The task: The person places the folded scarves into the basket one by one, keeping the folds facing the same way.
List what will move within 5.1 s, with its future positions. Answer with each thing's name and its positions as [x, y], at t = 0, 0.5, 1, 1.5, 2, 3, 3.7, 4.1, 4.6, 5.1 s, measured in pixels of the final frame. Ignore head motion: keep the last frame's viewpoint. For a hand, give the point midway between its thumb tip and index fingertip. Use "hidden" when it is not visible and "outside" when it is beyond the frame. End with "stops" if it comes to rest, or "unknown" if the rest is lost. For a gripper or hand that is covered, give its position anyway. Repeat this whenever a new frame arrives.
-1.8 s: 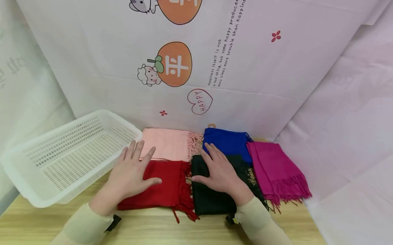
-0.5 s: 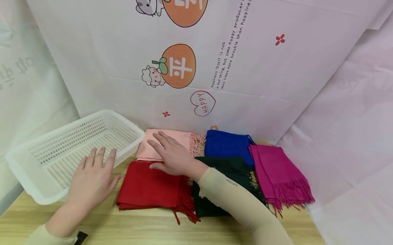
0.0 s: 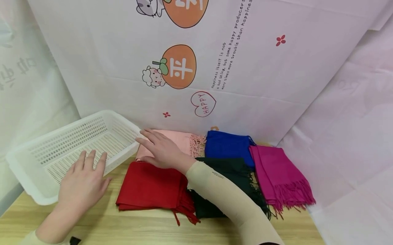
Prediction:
white plastic basket: [77, 155] [77, 155] [77, 155] [78, 156] [77, 156] [80, 155] [81, 154] [83, 153] [83, 150] [85, 148]
left hand: [111, 167] [105, 171] [100, 171] [98, 175] [97, 177] [87, 178] [82, 179] [78, 180] [75, 176] [71, 173]
right hand: [142, 150] [134, 149] [132, 148] [132, 149] [132, 149] [127, 155] [125, 160] [124, 161] [120, 163] [118, 164]

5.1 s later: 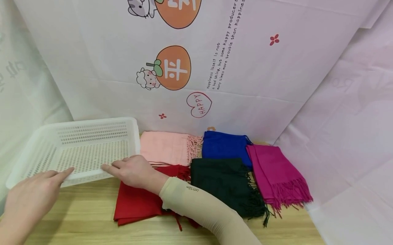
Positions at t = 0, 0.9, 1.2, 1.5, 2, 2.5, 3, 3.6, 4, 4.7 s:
white plastic basket: [79, 152] [82, 151] stops
left hand: [65, 178] [63, 176] [62, 177] [62, 175] [61, 174] [58, 173] [57, 173] [57, 173] [68, 171] [89, 169]
right hand: [113, 168] [108, 171] [107, 172] [104, 174] [101, 175] [99, 175] [98, 176] [98, 176] [99, 177] [109, 175]

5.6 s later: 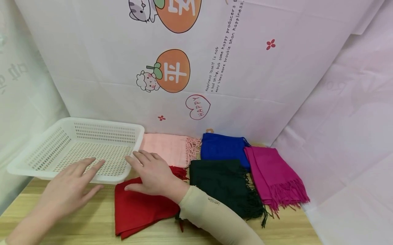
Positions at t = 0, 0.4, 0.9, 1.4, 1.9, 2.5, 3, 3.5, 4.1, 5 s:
left hand: [107, 173] [116, 175] [129, 177] [136, 183] [145, 187] [154, 197] [157, 204] [155, 214] [146, 216] [143, 217]
right hand: [130, 172] [142, 169] [151, 168] [160, 167] [166, 167] [172, 168] [174, 167] [175, 170] [172, 173] [169, 178]

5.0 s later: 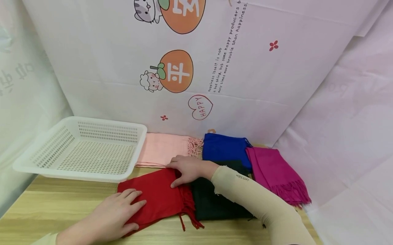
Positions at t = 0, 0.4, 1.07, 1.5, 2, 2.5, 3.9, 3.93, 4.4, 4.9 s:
folded red scarf: [154, 199] [154, 199] [155, 200] [155, 200] [155, 201] [156, 202] [159, 201] [159, 201] [161, 200] [162, 199]
left hand: [146, 216] [139, 215] [137, 212] [137, 205] [133, 210] [133, 208] [142, 198] [142, 197] [145, 196] [146, 194]
right hand: [171, 177] [171, 177] [174, 180] [175, 184] [177, 185] [178, 188] [182, 181] [182, 181] stops

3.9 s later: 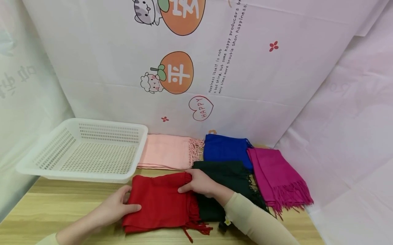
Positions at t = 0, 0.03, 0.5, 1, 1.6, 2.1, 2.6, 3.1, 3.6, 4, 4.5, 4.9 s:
folded red scarf: [160, 202] [160, 202] [162, 201] [163, 200] [165, 197] [166, 193] [163, 188] [159, 182] [152, 178] [149, 173] [141, 165] [134, 159]
left hand: [143, 199] [143, 198] [146, 197] [147, 195] [150, 193] [150, 189] [146, 184] [140, 178] [134, 173] [129, 168] [123, 159] [116, 153]
right hand: [182, 182] [182, 182] [183, 184] [185, 183] [188, 181] [190, 177] [188, 170] [185, 165] [181, 162] [178, 157] [170, 150] [163, 144]

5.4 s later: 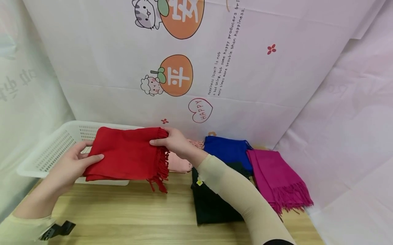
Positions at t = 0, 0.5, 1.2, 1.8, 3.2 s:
folded red scarf: [126, 154] [117, 150] [107, 148] [103, 150] [94, 153]
left hand: [107, 150] [99, 146] [89, 144] [82, 143] [72, 145]
right hand: [154, 139] [147, 136] [137, 137] [132, 137] [122, 141]

